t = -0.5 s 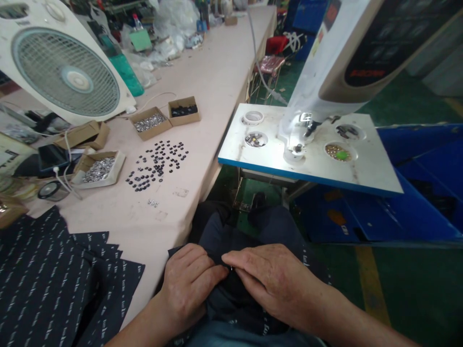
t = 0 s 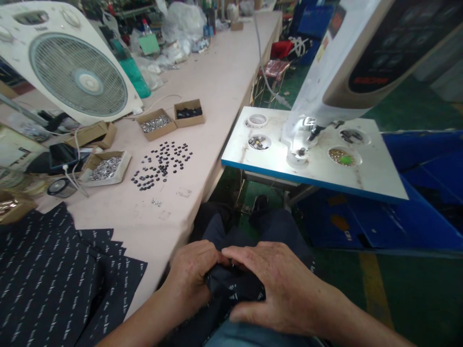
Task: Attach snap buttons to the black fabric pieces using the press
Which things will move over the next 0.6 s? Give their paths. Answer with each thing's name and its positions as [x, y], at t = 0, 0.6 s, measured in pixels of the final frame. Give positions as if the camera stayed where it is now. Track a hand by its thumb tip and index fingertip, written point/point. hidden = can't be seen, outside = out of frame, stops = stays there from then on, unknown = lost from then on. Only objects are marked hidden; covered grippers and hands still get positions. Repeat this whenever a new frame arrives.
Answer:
black printed fabric piece: [230, 289] [231, 275]
left hand: [219, 270]/[225, 271] [238, 289]/[232, 282]
right hand: [235, 311]/[224, 257] [241, 277]/[226, 256]

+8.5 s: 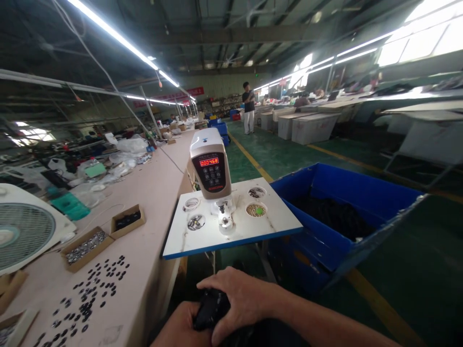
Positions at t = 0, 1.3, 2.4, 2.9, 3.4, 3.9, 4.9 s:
black printed fabric piece: [210, 310] [227, 251] [226, 247] [228, 246] [228, 249] [228, 250] [224, 249]
left hand: [220, 332]/[208, 337] [228, 223]/[228, 227] [224, 219]/[224, 221] [226, 218]/[226, 220] [225, 217]/[224, 222] [222, 216]/[220, 222] [216, 217]/[213, 214]
right hand: outside/[197, 294] [227, 221]/[231, 226] [226, 216]/[226, 218] [226, 214]/[226, 216] [227, 214]/[226, 217] [227, 213]/[226, 217] [230, 210]/[227, 211]

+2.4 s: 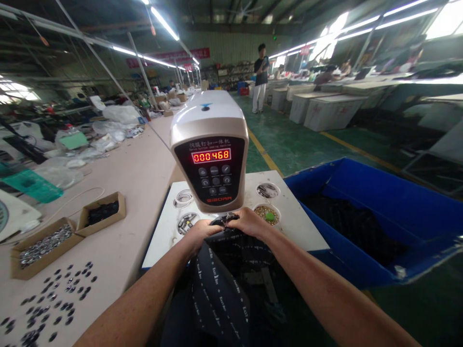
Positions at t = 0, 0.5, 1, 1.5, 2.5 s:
left hand: [224, 229]/[224, 231] [226, 229]/[226, 229] [226, 228]/[224, 231] [221, 224]/[218, 230] [214, 225]/[210, 218]
right hand: [226, 225]/[226, 226] [228, 223]/[226, 223] [228, 220]/[227, 224] [228, 219]/[227, 223] [233, 216]/[229, 215]

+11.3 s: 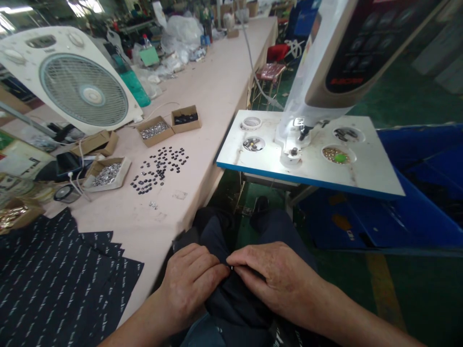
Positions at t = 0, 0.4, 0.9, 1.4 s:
black printed fabric piece: [237, 307] [235, 288] [233, 272] [231, 271]
left hand: [218, 280]/[230, 272] [219, 271]/[229, 271] [229, 274]/[225, 273] [236, 284]/[231, 279]
right hand: [240, 268]/[227, 271] [245, 295]/[227, 255] [247, 269]/[227, 251] [243, 272]/[230, 250]

